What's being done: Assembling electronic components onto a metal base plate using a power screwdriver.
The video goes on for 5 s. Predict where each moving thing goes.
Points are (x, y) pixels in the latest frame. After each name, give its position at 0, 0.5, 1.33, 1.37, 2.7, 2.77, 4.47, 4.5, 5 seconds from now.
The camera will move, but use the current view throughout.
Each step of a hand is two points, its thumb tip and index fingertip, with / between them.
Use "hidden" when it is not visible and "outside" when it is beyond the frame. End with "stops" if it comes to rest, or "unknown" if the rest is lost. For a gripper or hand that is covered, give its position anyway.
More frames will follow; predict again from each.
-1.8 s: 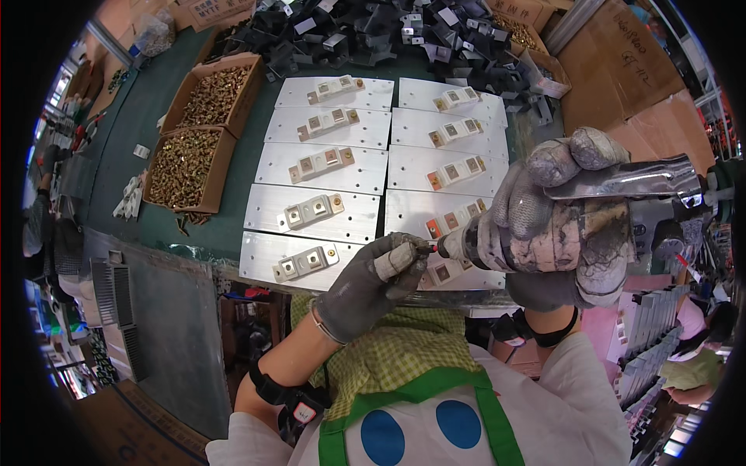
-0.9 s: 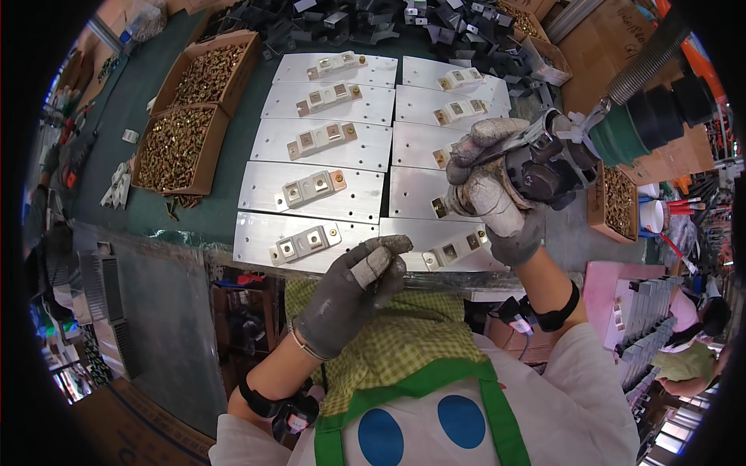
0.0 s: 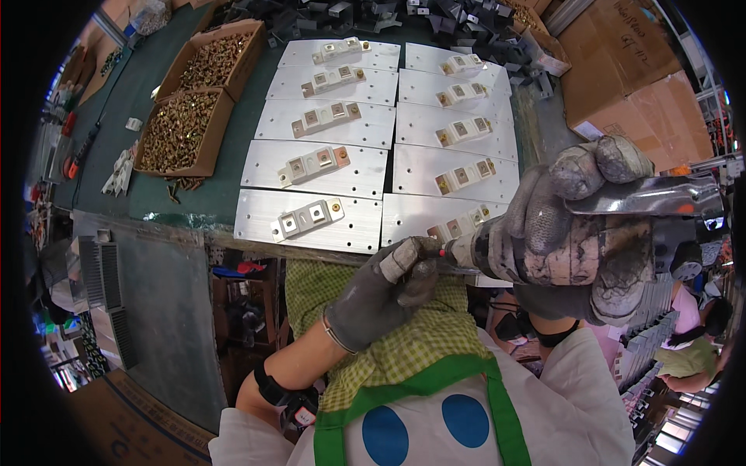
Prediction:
pneumatic power screwdriver: (577, 247) (546, 224) (533, 250) (528, 270) (270, 178) (259, 182) (347, 175) (283, 199) (126, 265)
left hand: (407, 245)/(433, 247) (408, 267)/(428, 267) (350, 266)/(368, 268) (350, 264)/(368, 265) (257, 259)/(245, 229) (227, 263)/(231, 234) (253, 231)/(267, 244) (246, 236)/(261, 247) (223, 242)/(254, 256)
right hand: (588, 205)/(560, 122) (556, 234)/(515, 152) (552, 281)/(517, 130) (572, 313)/(521, 132) (222, 219)/(226, 129) (219, 218)/(220, 131) (204, 231)/(192, 122) (197, 238)/(179, 124) (93, 347)/(89, 110)

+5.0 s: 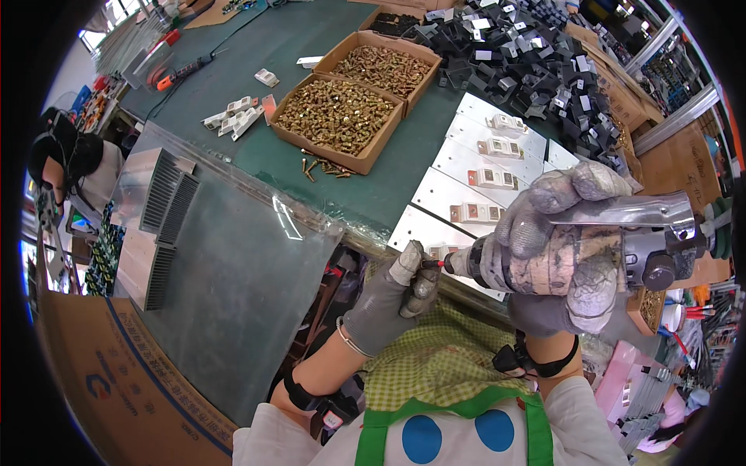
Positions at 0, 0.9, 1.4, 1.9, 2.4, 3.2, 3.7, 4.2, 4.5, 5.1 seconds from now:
pneumatic power screwdriver: (571, 259) (526, 159) (582, 189) (573, 245) (558, 118) (530, 118) (589, 171) (576, 196) (572, 169) (546, 92)
left hand: (407, 248)/(430, 271) (359, 213)/(375, 219) (399, 221)/(414, 229) (406, 224)/(433, 254) (361, 201)/(381, 190) (359, 186)/(374, 182) (409, 197)/(428, 211) (425, 189)/(443, 212) (428, 173)/(450, 191) (367, 174)/(383, 165)
right hand: (651, 292)/(606, 153) (493, 157)/(504, 123) (583, 198)/(539, 165) (508, 279)/(485, 263) (526, 104)/(544, 88) (495, 115)/(510, 90) (580, 186)/(533, 137) (478, 211)/(464, 177) (532, 142)/(492, 124) (525, 81)/(536, 67)

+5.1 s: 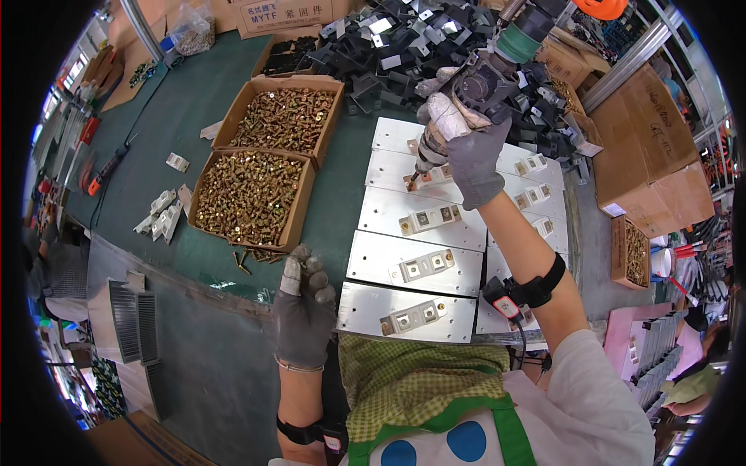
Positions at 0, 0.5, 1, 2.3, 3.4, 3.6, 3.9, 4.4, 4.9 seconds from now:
pneumatic power screwdriver: (464, 107) (437, 105) (509, 220) (446, 65) (602, 143) (590, 150) (566, 147) (586, 154) (597, 176)
left hand: (288, 266)/(302, 248) (302, 254)/(311, 242) (333, 253)/(361, 267) (311, 230)/(337, 224) (307, 278)/(309, 251) (320, 281)/(319, 245) (328, 279)/(326, 251) (336, 211)/(321, 182) (226, 143)/(220, 139)
right hand: (435, 99)/(446, 75) (397, 106)/(408, 88) (571, 211)/(531, 203) (412, 63)/(425, 53) (585, 131)/(587, 130) (577, 154)/(586, 144) (578, 209)/(587, 186) (586, 191)/(600, 160) (597, 200)/(572, 161)

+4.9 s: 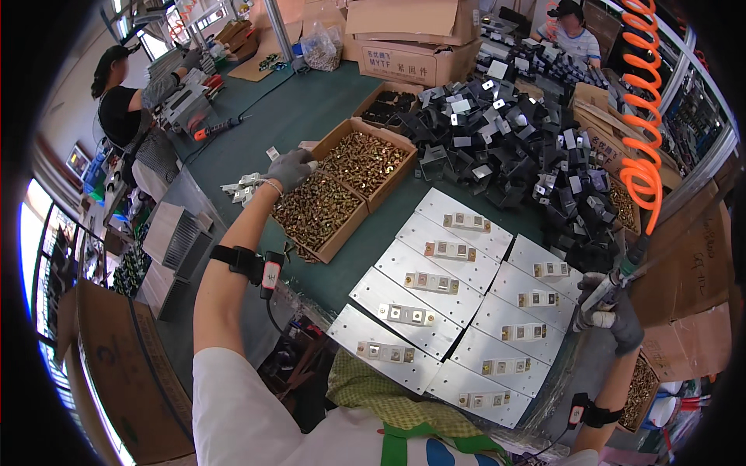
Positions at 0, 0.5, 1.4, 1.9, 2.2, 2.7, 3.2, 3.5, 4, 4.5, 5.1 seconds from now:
pneumatic power screwdriver: (600, 297) (604, 356) (602, 340) (614, 314) (588, 300) stops
small bunch of brass screws: (300, 253) (300, 253) (300, 253) (301, 252) (302, 252) (303, 252) hidden hidden hidden (433, 301) (432, 299)
handful of brass screws: hidden hidden hidden hidden hidden hidden hidden (644, 348) (526, 308) (511, 322) (511, 322)
left hand: (317, 163)/(314, 158) (384, 119)/(381, 107) (309, 173)/(311, 162) (434, 201)/(458, 179) (316, 195)/(325, 182) (316, 269)/(287, 233) (301, 248)/(290, 239) (296, 253)/(289, 244) (287, 244)/(288, 241) (439, 302)/(451, 285) (312, 254)/(290, 235)
right hand: (596, 322)/(591, 278) (593, 380)/(598, 332) (606, 360)/(614, 327) (590, 338)/(611, 317) (634, 405)/(646, 402) (653, 392)/(656, 390) (668, 400)/(669, 398) (646, 349)/(646, 341) (530, 314)/(531, 306) (549, 334)/(560, 313) (357, 284)/(352, 272)

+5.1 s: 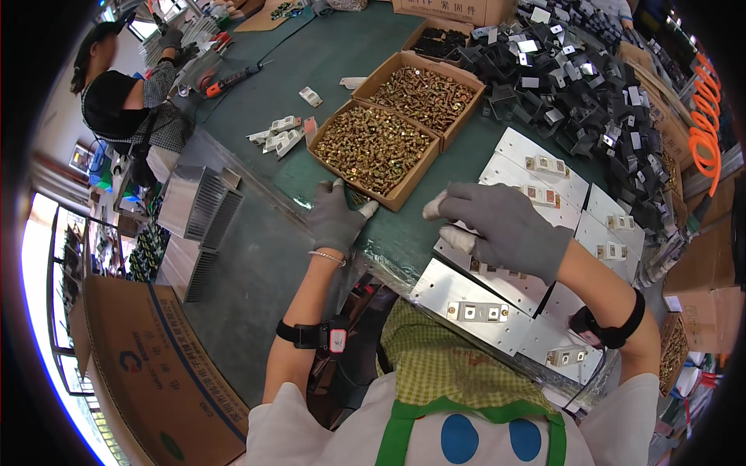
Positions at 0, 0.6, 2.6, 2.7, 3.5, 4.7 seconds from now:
pneumatic power screwdriver: (664, 254) (664, 254) (669, 272) (669, 274) (713, 311) (718, 327)
brass screw: hidden (565, 237) (565, 237) (565, 237) (571, 293) hidden
left hand: (366, 201)/(337, 181) (356, 197)/(347, 192) (505, 208)/(513, 187) (520, 217)/(530, 198) (559, 302)/(579, 272) (504, 109)/(524, 83)
right hand: (456, 233)/(447, 218) (604, 246)/(601, 229) (653, 287)/(651, 244) (651, 286)/(653, 247) (713, 346)/(727, 271) (690, 307)/(703, 278)

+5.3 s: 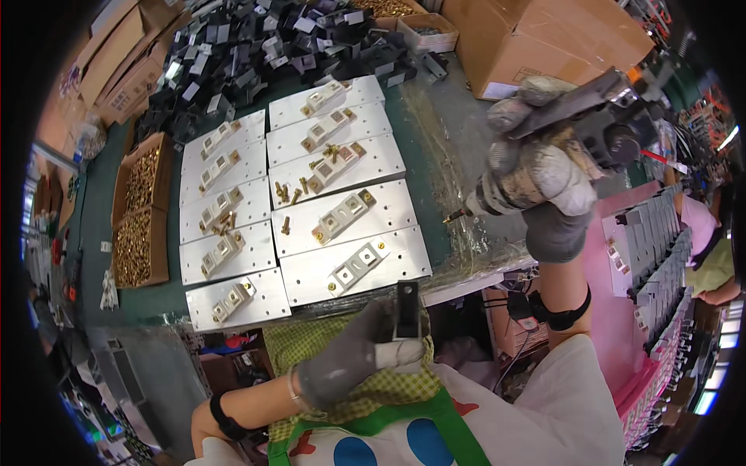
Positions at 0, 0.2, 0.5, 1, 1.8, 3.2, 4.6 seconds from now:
pneumatic power screwdriver: (554, 157) (550, 192) (557, 213) (549, 239) (493, 276) (504, 155) (500, 220)
black metal bracket: (408, 320) (425, 303) (429, 303) (428, 302) (431, 301) (427, 309) (427, 309)
brass screw: (449, 218) (450, 239) (445, 257) (433, 272) (399, 303) (486, 297) hidden
left hand: (416, 345)/(415, 310) (440, 318)/(430, 303) (441, 316)/(431, 303) (439, 314)/(428, 303) (447, 308)/(431, 303) (281, 239)/(275, 228) (316, 249)/(344, 254)
right hand: (486, 197)/(465, 156) (493, 215)/(466, 182) (487, 207)/(456, 182) (473, 213)/(445, 168) (490, 344)/(468, 223) (461, 180)/(447, 134) (512, 175)/(453, 158)

